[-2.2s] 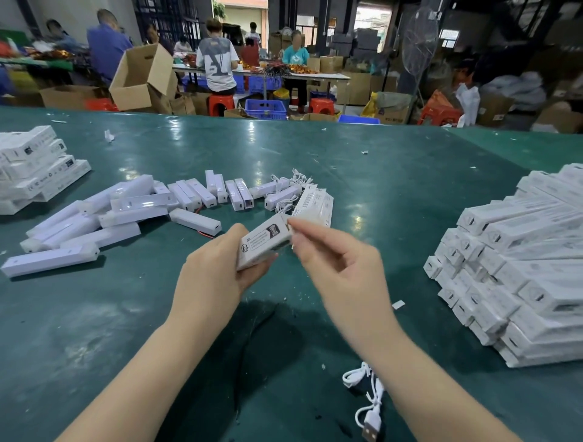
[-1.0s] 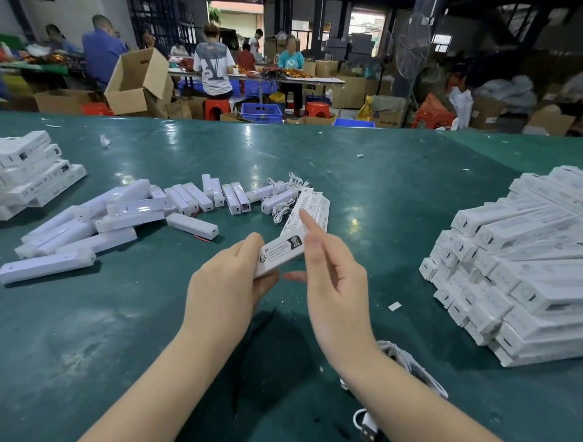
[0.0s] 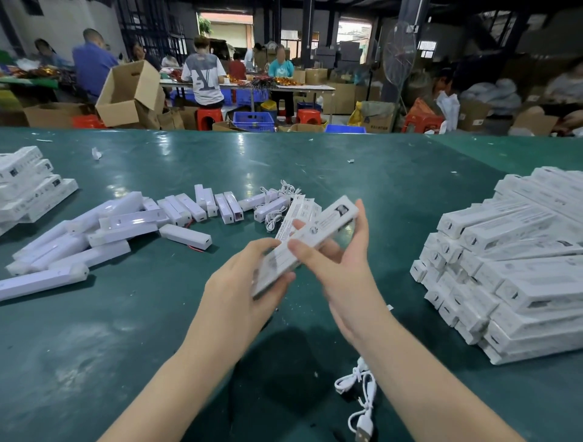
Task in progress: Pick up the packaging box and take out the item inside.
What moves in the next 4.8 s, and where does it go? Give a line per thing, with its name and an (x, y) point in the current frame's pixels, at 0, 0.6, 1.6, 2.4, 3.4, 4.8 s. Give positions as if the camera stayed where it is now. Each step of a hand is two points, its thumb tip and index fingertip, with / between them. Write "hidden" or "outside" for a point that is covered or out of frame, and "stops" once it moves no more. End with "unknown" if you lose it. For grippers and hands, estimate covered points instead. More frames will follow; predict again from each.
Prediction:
white packaging box: (305, 244) (493, 248) (532, 258) stops
white packaging box: (293, 216) (293, 216) (295, 219) (226, 247) (234, 253) (244, 254)
left hand: (291, 276)/(285, 251) (275, 264)/(271, 230) (262, 275)/(274, 275) (232, 232)/(248, 238) (235, 235)/(247, 238) (246, 242)/(264, 241)
right hand: (286, 243)/(344, 198) (455, 222)/(443, 236) (289, 265)/(278, 231) (274, 282)/(254, 253) (287, 266)/(289, 276) (283, 271)/(281, 257)

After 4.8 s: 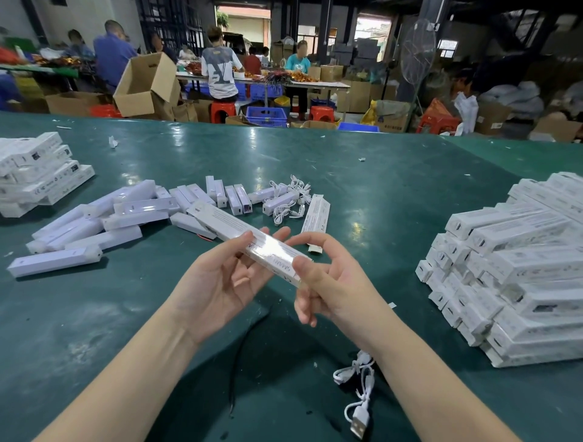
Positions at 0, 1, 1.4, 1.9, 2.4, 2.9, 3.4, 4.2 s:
white packaging box: (251, 242) (161, 230) (171, 229) (261, 232) (262, 246) (277, 256) (281, 255) (272, 246)
white LED light bar: (189, 225) (188, 224) (204, 236) (350, 200) (332, 222) (340, 220) hidden hidden
coiled white USB cable: (348, 372) (348, 372) (348, 372) (348, 372) (348, 372) (348, 372) (348, 372) (319, 296)
left hand: (254, 232)/(271, 232) (142, 206)/(181, 218) (153, 206)/(188, 222) (256, 254)/(238, 246) (263, 266)/(248, 257) (275, 280)/(248, 277) (274, 278)/(256, 277) (272, 266)/(246, 272)
right hand: (288, 260)/(287, 248) (202, 245)/(193, 217) (217, 240)/(215, 232) (331, 210)/(386, 166) (312, 240)/(364, 174) (324, 237)/(358, 194) (318, 231)/(303, 228) (314, 299)/(326, 309)

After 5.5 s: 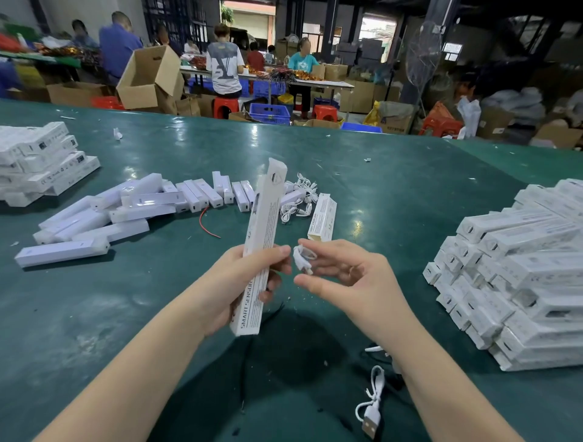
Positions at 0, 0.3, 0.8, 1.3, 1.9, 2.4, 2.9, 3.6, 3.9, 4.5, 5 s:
white packaging box: (260, 248) (278, 241) (290, 264) (296, 273) (301, 278) (298, 257) (300, 254) (302, 262) (305, 261) (298, 258) (330, 247)
coiled white USB cable: (303, 259) (323, 240) (330, 255) (336, 269) hidden hidden hidden hidden hidden hidden hidden
left hand: (294, 252)/(294, 263) (264, 258)/(249, 265) (260, 279)/(254, 270) (265, 287)/(264, 278) (277, 281)/(274, 276) (278, 277)/(268, 272) (282, 271)/(267, 268) (267, 284)/(266, 273) (270, 282)/(268, 270) (268, 277)/(267, 265) (312, 277)/(304, 256)
right hand: (296, 282)/(299, 240) (328, 252)/(320, 240) (329, 262)/(325, 261) (330, 268)/(332, 282) (327, 283)/(324, 279) (333, 251)/(335, 231) (313, 257)/(312, 228) (336, 247)/(331, 233) (342, 245)/(332, 232) (309, 268)/(321, 221) (360, 227)/(378, 195)

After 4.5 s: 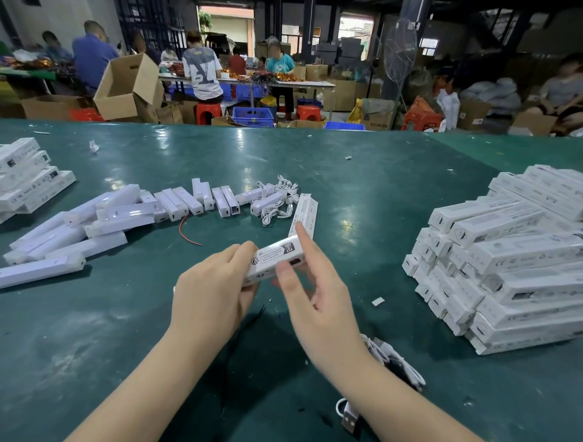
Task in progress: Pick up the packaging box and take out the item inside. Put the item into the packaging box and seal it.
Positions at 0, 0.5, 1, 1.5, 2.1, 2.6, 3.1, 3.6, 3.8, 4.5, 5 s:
white packaging box: (273, 259) (304, 246) (450, 265) (553, 249) (522, 247) stops
white packaging box: (304, 215) (304, 215) (304, 215) (304, 215) (304, 215) (305, 205) (218, 251) (237, 263) (226, 257) (221, 244) (210, 239)
left hand: (247, 280)/(244, 268) (288, 277)/(279, 257) (301, 283)/(300, 239) (297, 280)/(304, 257) (284, 284)/(290, 289) (263, 270)/(269, 275) (232, 224)/(243, 229) (239, 237)/(249, 252) (228, 233)/(239, 243) (231, 228)/(232, 231) (223, 223)/(224, 225)
right hand: (279, 268)/(291, 221) (328, 225)/(344, 192) (493, 276)/(464, 247) (578, 270)/(556, 246) (312, 279)/(299, 262) (323, 228)/(319, 212) (256, 277)/(254, 259) (275, 284)/(254, 255) (261, 276)/(270, 250) (270, 276)/(284, 269) (275, 253)/(267, 264)

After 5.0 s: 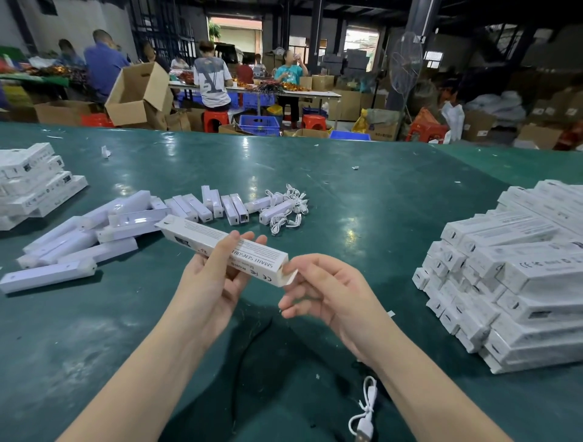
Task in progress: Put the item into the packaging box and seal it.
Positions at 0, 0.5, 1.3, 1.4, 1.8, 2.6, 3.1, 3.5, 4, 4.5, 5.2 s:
white packaging box: (226, 249) (227, 246) (194, 262) (177, 265) (168, 268) (205, 247) (270, 254) (268, 258) (278, 266) (287, 277) (273, 263)
white LED light bar: (230, 210) (230, 210) (230, 210) (230, 210) (226, 203) (290, 212) (348, 218) (340, 228) (351, 241) (358, 242) (345, 233)
left hand: (237, 232)/(237, 234) (243, 233)/(241, 233) (215, 241)/(215, 248) (196, 241)/(194, 249) (183, 245)/(184, 254) (216, 232)/(222, 244) (266, 275)/(243, 261) (265, 275)/(240, 266) (269, 285)/(248, 281) (265, 292)/(258, 285) (260, 283)/(249, 275)
right hand: (290, 264)/(282, 275) (287, 276)/(289, 263) (240, 297)/(246, 262) (246, 257)/(240, 239) (226, 227)/(225, 209) (284, 208)/(306, 169) (348, 212)/(371, 208) (341, 222)/(361, 217) (351, 230)/(368, 224) (356, 232)/(373, 226) (345, 224)/(366, 221)

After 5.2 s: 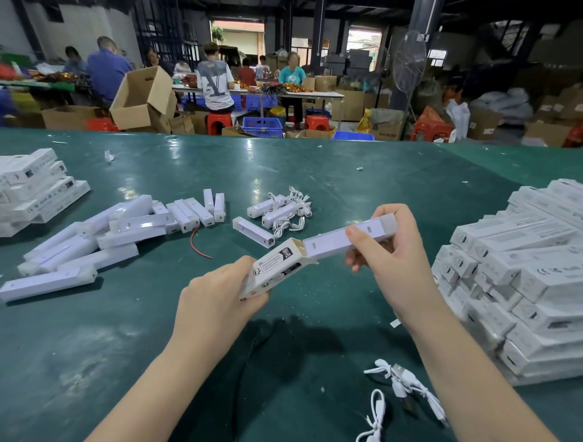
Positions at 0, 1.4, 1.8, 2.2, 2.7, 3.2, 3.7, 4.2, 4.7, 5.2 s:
white packaging box: (275, 269) (300, 300) (293, 285) (290, 272) (251, 250) (258, 267) (267, 283) (265, 284) (301, 273) (302, 281)
white LED light bar: (350, 237) (366, 258) (357, 244) hidden hidden hidden hidden hidden hidden hidden
coiled white USB cable: (389, 375) (389, 375) (389, 375) (389, 375) (384, 367) (323, 270) (307, 287) (305, 289) (346, 243) (344, 262)
left hand: (262, 289)/(251, 281) (287, 324)/(266, 319) (286, 308)/(256, 305) (291, 299)/(273, 295) (274, 252)/(271, 242) (301, 275)/(276, 271) (308, 293)/(285, 284) (301, 292)/(286, 283) (283, 287)/(266, 286) (282, 296)/(270, 294)
right hand: (350, 228)/(372, 225) (358, 224)/(372, 247) (354, 212)/(364, 242) (321, 236)/(316, 242) (368, 378)/(361, 354) (324, 260)/(316, 256) (304, 277)/(302, 262) (308, 300)/(300, 276) (350, 250)/(348, 230) (338, 270)/(341, 260)

